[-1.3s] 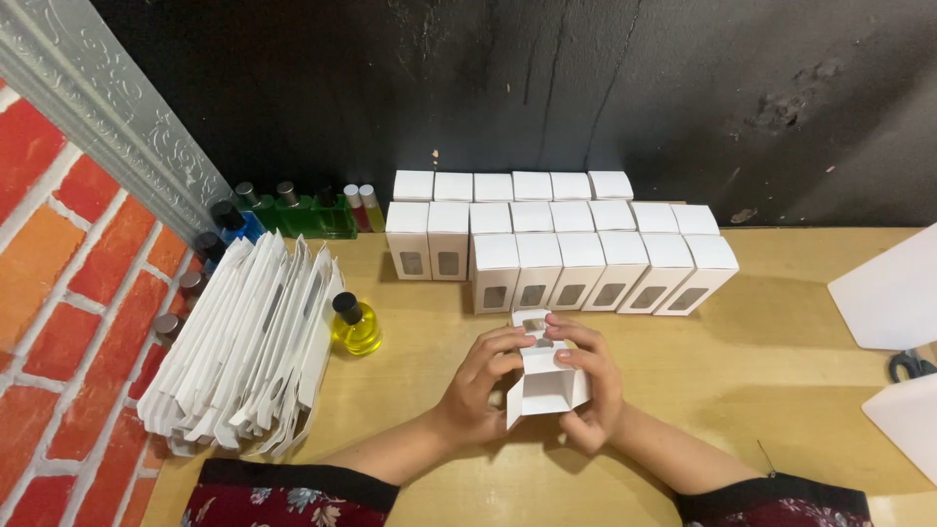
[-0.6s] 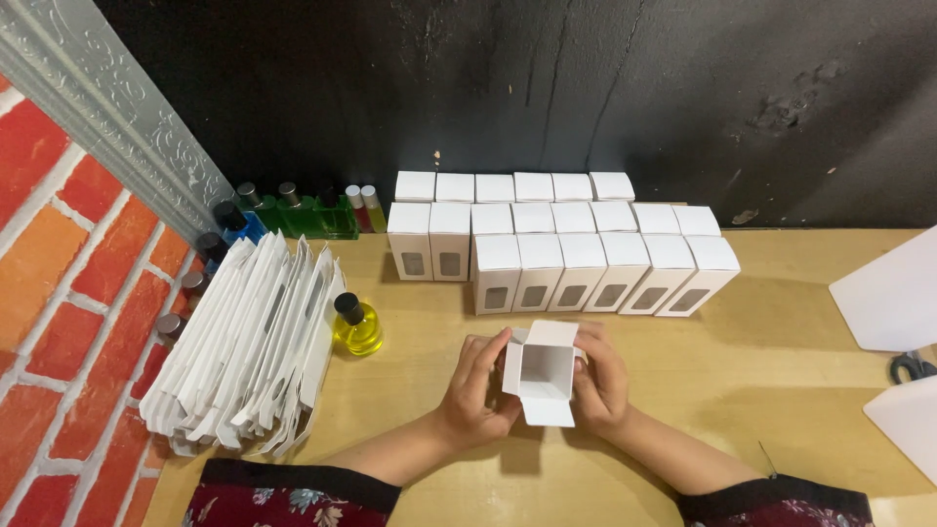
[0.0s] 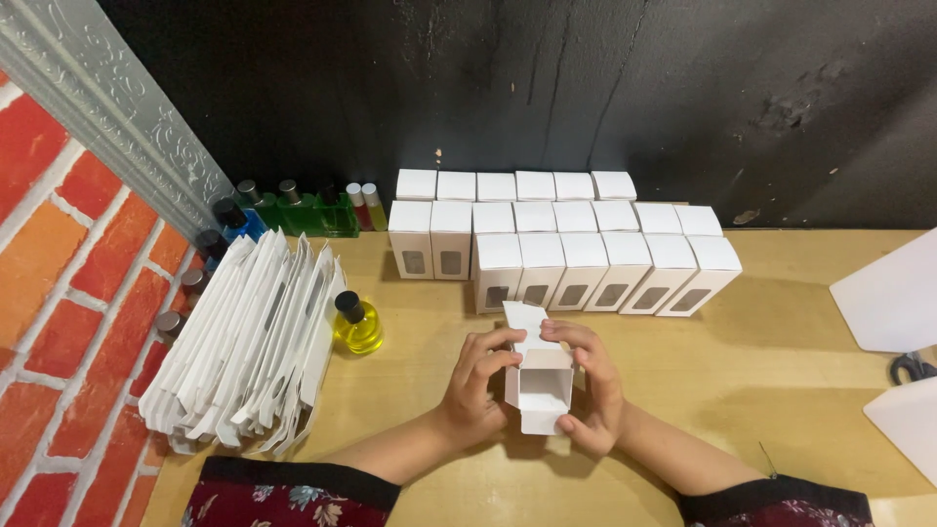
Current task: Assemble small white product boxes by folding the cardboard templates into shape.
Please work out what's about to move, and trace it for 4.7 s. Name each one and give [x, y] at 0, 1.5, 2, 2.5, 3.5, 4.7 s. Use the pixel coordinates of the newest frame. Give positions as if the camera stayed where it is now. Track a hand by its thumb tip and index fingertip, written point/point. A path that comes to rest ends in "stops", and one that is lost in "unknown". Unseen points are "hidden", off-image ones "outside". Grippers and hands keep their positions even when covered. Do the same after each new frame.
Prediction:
white cardboard box template: [540, 375] [550, 360] [556, 370] [552, 380] [541, 372] [543, 345]
left hand: [532, 387]/[516, 358] [519, 397]/[514, 357] [523, 400]/[519, 365] [522, 399]/[533, 367] [513, 401]/[507, 386] [513, 373]/[480, 378]
right hand: [566, 417]/[574, 354] [576, 381]/[580, 333] [594, 404]/[573, 343] [577, 403]/[556, 363] [546, 413]/[550, 377] [580, 374]/[574, 324]

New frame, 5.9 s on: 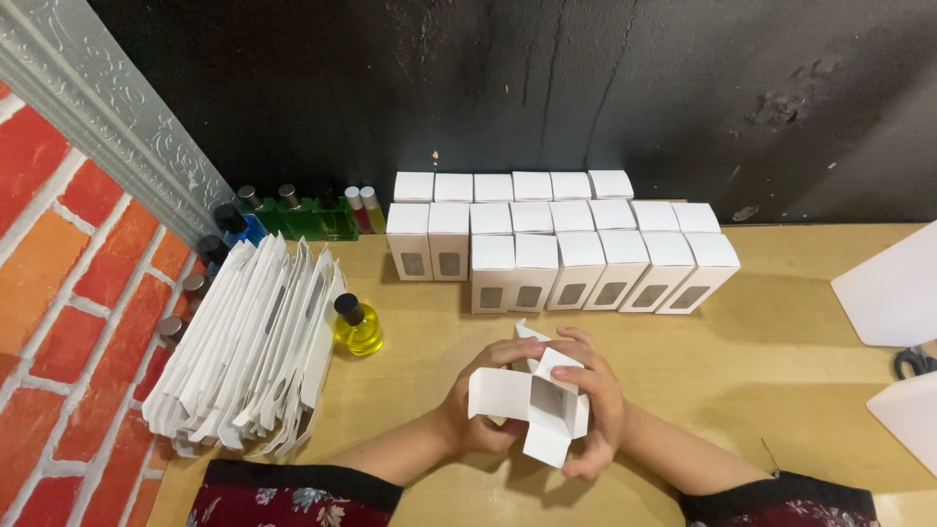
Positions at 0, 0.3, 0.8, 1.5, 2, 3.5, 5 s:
white cardboard box template: [539, 395] [536, 387] [539, 387] [539, 379] [547, 391] [558, 358] [555, 356]
left hand: [523, 406]/[533, 350] [523, 409]/[531, 351] [521, 407]/[533, 355] [488, 388]/[513, 370] [498, 367]/[511, 356] [546, 384]/[531, 315] [538, 384]/[524, 314]
right hand: [568, 471]/[552, 376] [551, 428]/[549, 375] [555, 426]/[555, 373] [574, 357]/[581, 331] [584, 379]/[557, 349] [593, 385]/[570, 346] [546, 374]/[590, 348]

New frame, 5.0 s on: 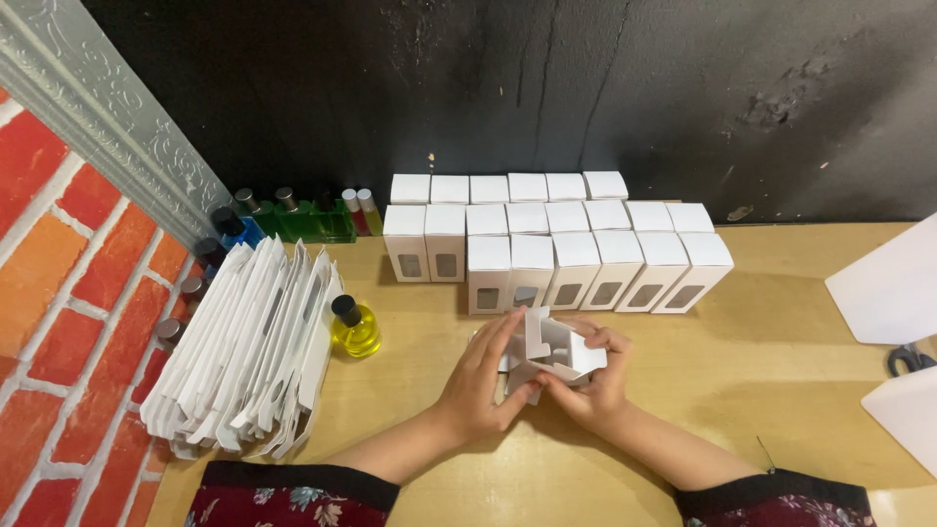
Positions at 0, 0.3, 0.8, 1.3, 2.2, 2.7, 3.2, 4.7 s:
white cardboard box template: [550, 356] [545, 359] [541, 358] [543, 358] [536, 363] [536, 364] [536, 370] [548, 406]
left hand: [534, 383]/[520, 314] [527, 377]/[521, 352] [523, 379]/[523, 377] [540, 387]/[508, 375] [516, 390]/[502, 390] [494, 396]/[501, 389] [511, 398]/[503, 381] [532, 415]/[515, 403]
right hand: [542, 373]/[586, 347] [588, 365]/[582, 349] [580, 372]/[567, 333] [583, 371]/[574, 332] [551, 415]/[566, 362] [550, 417]/[563, 365] [543, 447]/[577, 360] [565, 434]/[549, 389]

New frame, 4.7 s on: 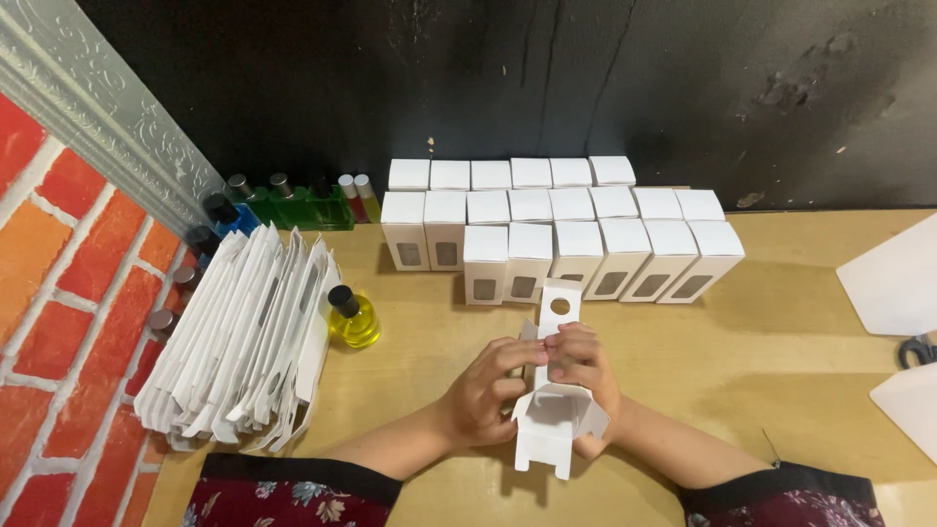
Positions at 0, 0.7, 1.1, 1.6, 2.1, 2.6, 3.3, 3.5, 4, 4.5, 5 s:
white cardboard box template: [553, 398] [562, 403] [578, 390] [545, 373] [547, 388] [549, 391] [546, 360] [551, 374] [557, 377] [547, 360] [544, 362]
left hand: [536, 406]/[519, 395] [532, 409]/[528, 394] [544, 403]/[541, 370] [545, 400]/[523, 336] [533, 421]/[525, 360] [534, 418]/[537, 366] [541, 387]/[517, 338] [534, 393]/[522, 363] [524, 388]/[521, 363] [518, 371]/[522, 339] [514, 359]/[520, 346]
right hand: [570, 426]/[555, 380] [582, 438]/[564, 384] [589, 427]/[570, 364] [577, 390]/[542, 353] [577, 427]/[544, 356] [560, 435]/[548, 357] [547, 395]/[553, 328] [555, 408]/[548, 353] [562, 408]/[551, 335] [560, 369]/[554, 334] [562, 363]/[563, 343]

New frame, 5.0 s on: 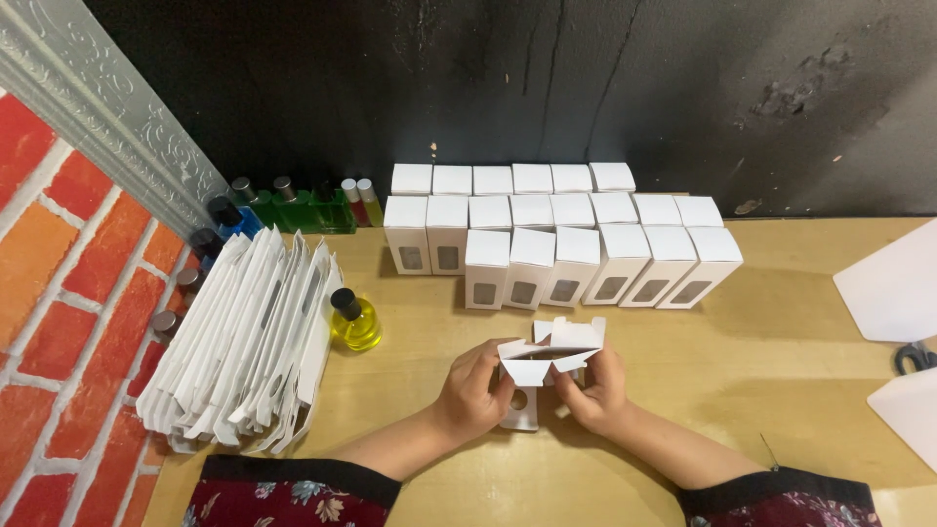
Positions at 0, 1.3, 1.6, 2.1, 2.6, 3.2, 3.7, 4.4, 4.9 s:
left hand: [514, 361]/[521, 348] [514, 360]/[511, 355] [518, 361]/[515, 350] [516, 363]/[502, 349] [524, 374]/[508, 325] [534, 380]/[518, 331] [513, 366]/[506, 329] [515, 364]/[513, 336] [520, 364]/[515, 331]
right hand: [561, 366]/[563, 346] [556, 360]/[611, 334] [560, 361]/[575, 357] [557, 363]/[587, 348] [562, 380]/[572, 350] [572, 401]/[571, 343] [563, 367]/[569, 338] [562, 357]/[571, 344] [562, 358]/[573, 345]

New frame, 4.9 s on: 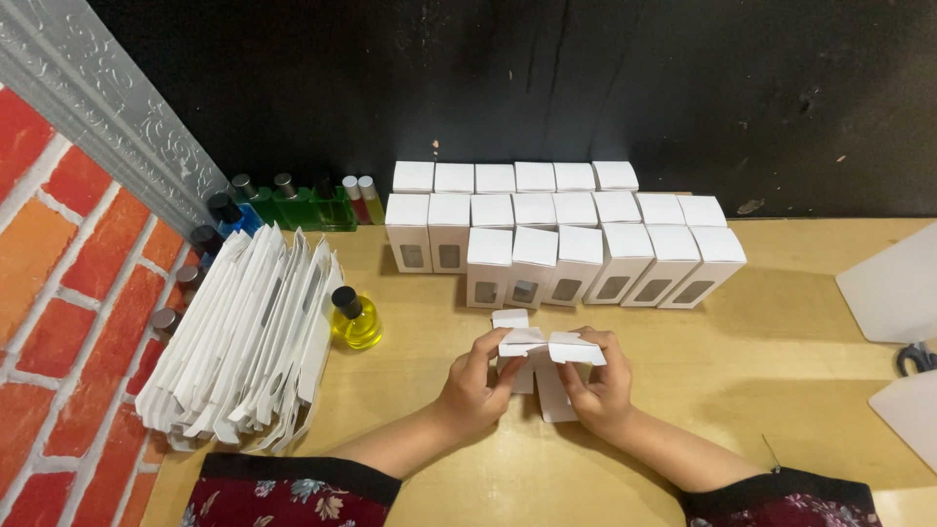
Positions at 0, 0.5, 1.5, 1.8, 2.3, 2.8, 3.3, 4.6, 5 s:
white cardboard box template: [543, 359] [540, 361] [537, 372] [531, 374] [539, 393] [541, 368] [552, 361] [546, 343] [537, 361]
left hand: [521, 364]/[516, 331] [513, 353]/[498, 316] [519, 381]/[526, 352] [511, 362]/[491, 330] [491, 355]/[512, 332] [536, 381]/[488, 296] [534, 370]/[528, 331] [506, 381]/[522, 355] [509, 370]/[496, 341]
right hand: [562, 357]/[574, 344] [578, 381]/[569, 340] [554, 359]/[569, 354] [564, 347]/[563, 338] [578, 349]/[556, 337] [544, 386]/[556, 353] [558, 373]/[574, 335] [605, 361]/[589, 343] [573, 356]/[568, 333]

